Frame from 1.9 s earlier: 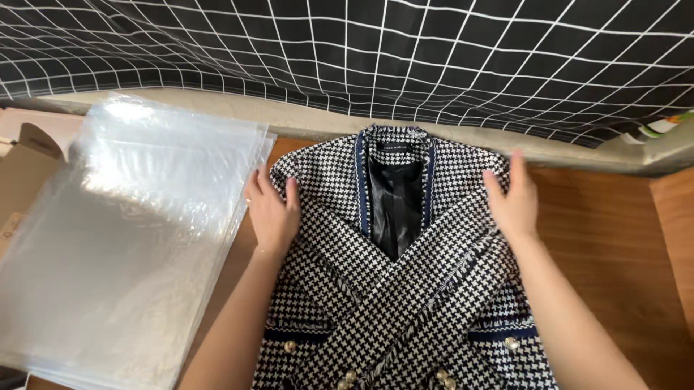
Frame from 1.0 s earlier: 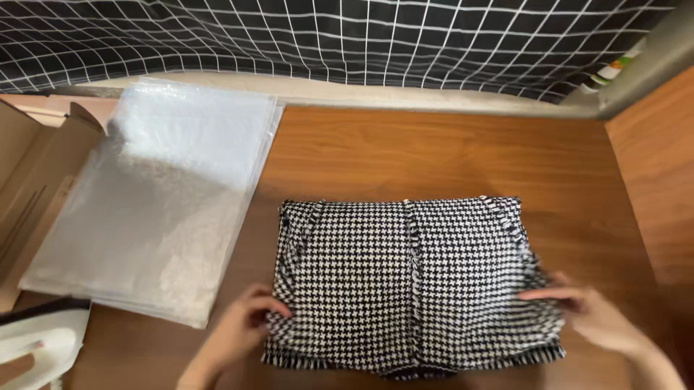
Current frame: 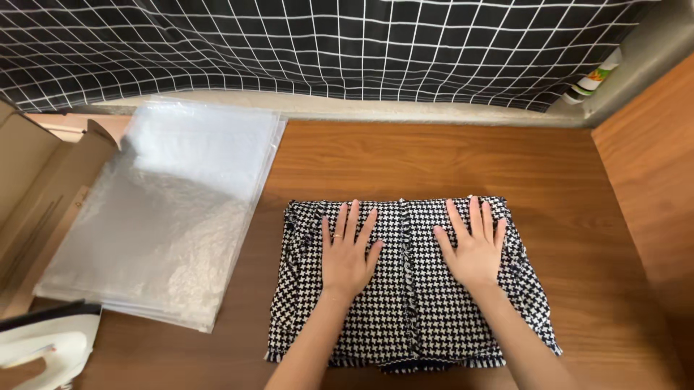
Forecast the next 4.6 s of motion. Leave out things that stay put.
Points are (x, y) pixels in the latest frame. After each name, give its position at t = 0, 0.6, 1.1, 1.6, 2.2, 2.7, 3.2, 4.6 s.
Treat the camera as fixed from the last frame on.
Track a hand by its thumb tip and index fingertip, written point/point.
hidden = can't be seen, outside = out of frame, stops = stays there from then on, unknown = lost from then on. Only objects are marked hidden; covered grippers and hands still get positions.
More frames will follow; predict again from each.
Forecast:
black and white houndstooth jacket: (410, 282) (408, 278) (445, 272) (469, 286) (453, 292) (463, 305) (460, 298) (537, 265)
left hand: (382, 240)/(375, 209) (298, 281)/(293, 278) (480, 255)/(418, 182) (511, 219)/(495, 196) (423, 216)/(410, 238) (429, 218)/(409, 237) (457, 265)/(460, 236) (329, 242)/(336, 246)
right hand: (438, 227)/(450, 201) (411, 257)/(410, 240) (519, 288)/(485, 278) (519, 332)/(554, 296) (515, 319)/(516, 295) (526, 300)/(545, 289) (464, 290)/(475, 256) (472, 266)/(486, 237)

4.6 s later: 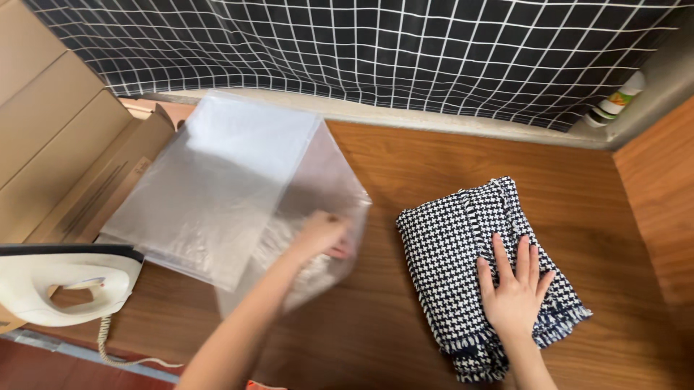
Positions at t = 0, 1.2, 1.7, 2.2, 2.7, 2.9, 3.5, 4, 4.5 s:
clear plastic zip bag: (291, 222) (319, 251) (318, 249) (316, 251) (320, 254) (324, 263) (332, 268) (329, 254) (328, 215)
left hand: (347, 226)/(353, 232) (438, 287)/(416, 262) (412, 273)/(415, 257) (432, 295)/(428, 299) (442, 295)/(436, 296) (412, 247)/(411, 251) (324, 177)/(324, 176) (371, 278)/(345, 233) (427, 266)/(410, 245)
right hand: (481, 264)/(497, 238) (458, 289)/(453, 283) (419, 318)/(431, 322) (431, 308)/(439, 313) (448, 306)/(446, 313) (458, 311)/(457, 322) (457, 310)/(456, 322) (454, 312)/(452, 320) (409, 316)/(412, 323)

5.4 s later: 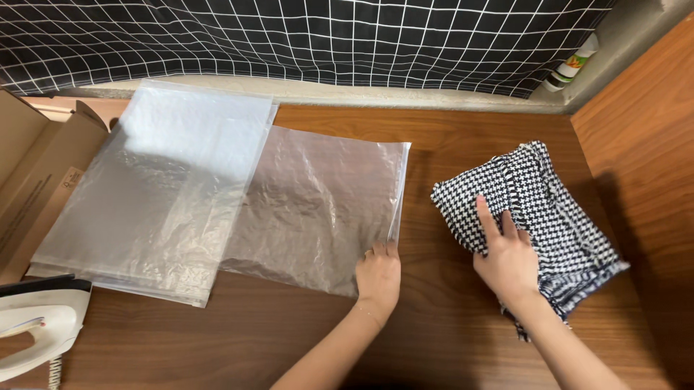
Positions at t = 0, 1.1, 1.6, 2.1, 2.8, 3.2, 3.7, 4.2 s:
black and white houndstooth jacket: (526, 231) (446, 265) (409, 268) (425, 271) (435, 266) (431, 271) (421, 252) (402, 214)
clear plastic zip bag: (298, 208) (307, 218) (320, 199) (379, 199) (417, 191) (411, 187) (395, 172) (411, 181)
left hand: (387, 255)/(388, 250) (386, 216)/(376, 209) (414, 195)/(412, 200) (466, 266)/(483, 259) (360, 268)/(364, 253) (481, 348)/(500, 336) (456, 335)/(490, 286) (451, 276)/(462, 228)
right hand: (484, 254)/(479, 199) (455, 220)/(467, 206) (424, 265)/(421, 221) (446, 244)/(450, 244) (502, 231)/(478, 237) (509, 228)/(482, 249) (495, 237)/(520, 214) (473, 277)/(476, 259)

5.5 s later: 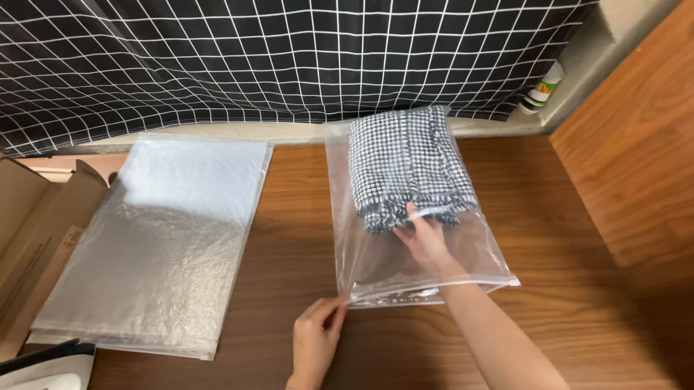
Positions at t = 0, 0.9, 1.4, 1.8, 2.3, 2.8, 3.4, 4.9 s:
black and white houndstooth jacket: (408, 168) (403, 188) (398, 198) (399, 199) (406, 203) (408, 206) (412, 209) (433, 285)
clear plastic zip bag: (410, 211) (396, 228) (387, 236) (388, 237) (400, 245) (406, 246) (411, 244) (436, 289)
left hand: (345, 306)/(349, 294) (305, 304)/(311, 303) (461, 356)/(463, 362) (461, 353)/(462, 359) (383, 331)/(383, 332) (308, 350)/(311, 348) (340, 307)/(355, 291) (427, 302)/(414, 261)
right hand: (409, 205)/(410, 204) (483, 317)/(482, 318) (460, 348)/(464, 363) (464, 349)/(470, 367) (490, 353)/(497, 371) (509, 347)/(514, 364) (468, 303)/(458, 286) (474, 291)/(479, 264)

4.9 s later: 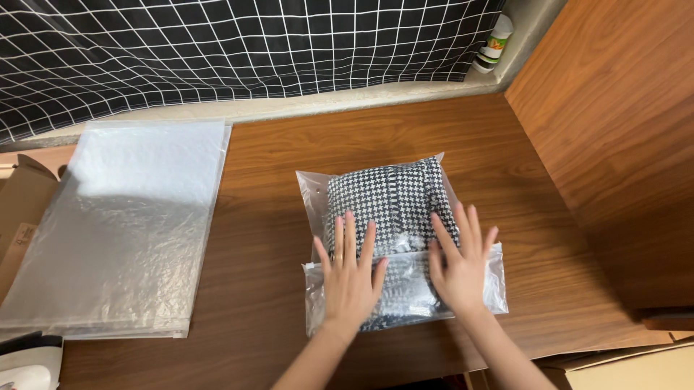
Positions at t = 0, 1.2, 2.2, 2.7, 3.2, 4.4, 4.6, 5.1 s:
black and white houndstooth jacket: (393, 241) (396, 232) (214, 206) (153, 221) (268, 187) stops
clear plastic zip bag: (396, 244) (392, 237) (204, 211) (147, 222) (282, 192) stops
left hand: (389, 257)/(372, 219) (350, 253)/(312, 208) (149, 244)/(136, 249) (78, 256)/(23, 244) (329, 221)/(340, 218) (648, 384)/(660, 387) (645, 376)/(657, 375) (624, 345)/(578, 323)
right hand: (433, 242)/(434, 215) (459, 227)/(469, 191) (246, 205)/(266, 186) (223, 198)/(244, 190) (503, 305)/(498, 296) outside outside outside

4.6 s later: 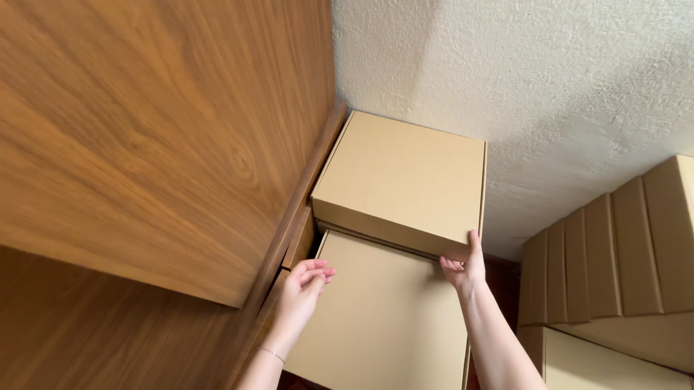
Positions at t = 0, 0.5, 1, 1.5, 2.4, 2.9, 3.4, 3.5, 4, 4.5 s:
brown cardboard mailer box: (403, 182) (381, 193) (432, 218) (307, 239) (143, 247) (114, 239) (111, 245) (109, 242) (93, 225) (37, 217)
left hand: (320, 278)/(327, 267) (265, 295)/(269, 290) (365, 280)/(352, 262) outside/(221, 362) (90, 370)/(79, 365) (63, 348)/(68, 351) (73, 346)/(102, 375) (54, 342)/(84, 372) outside outside
right hand: (475, 230)/(463, 244) (465, 261)/(453, 259) (525, 305)/(503, 287) (428, 286)/(428, 287) (215, 194)/(226, 196) (184, 169)/(197, 183) (190, 181)/(220, 186) (189, 169)/(212, 185) (103, 9)/(129, 55) outside

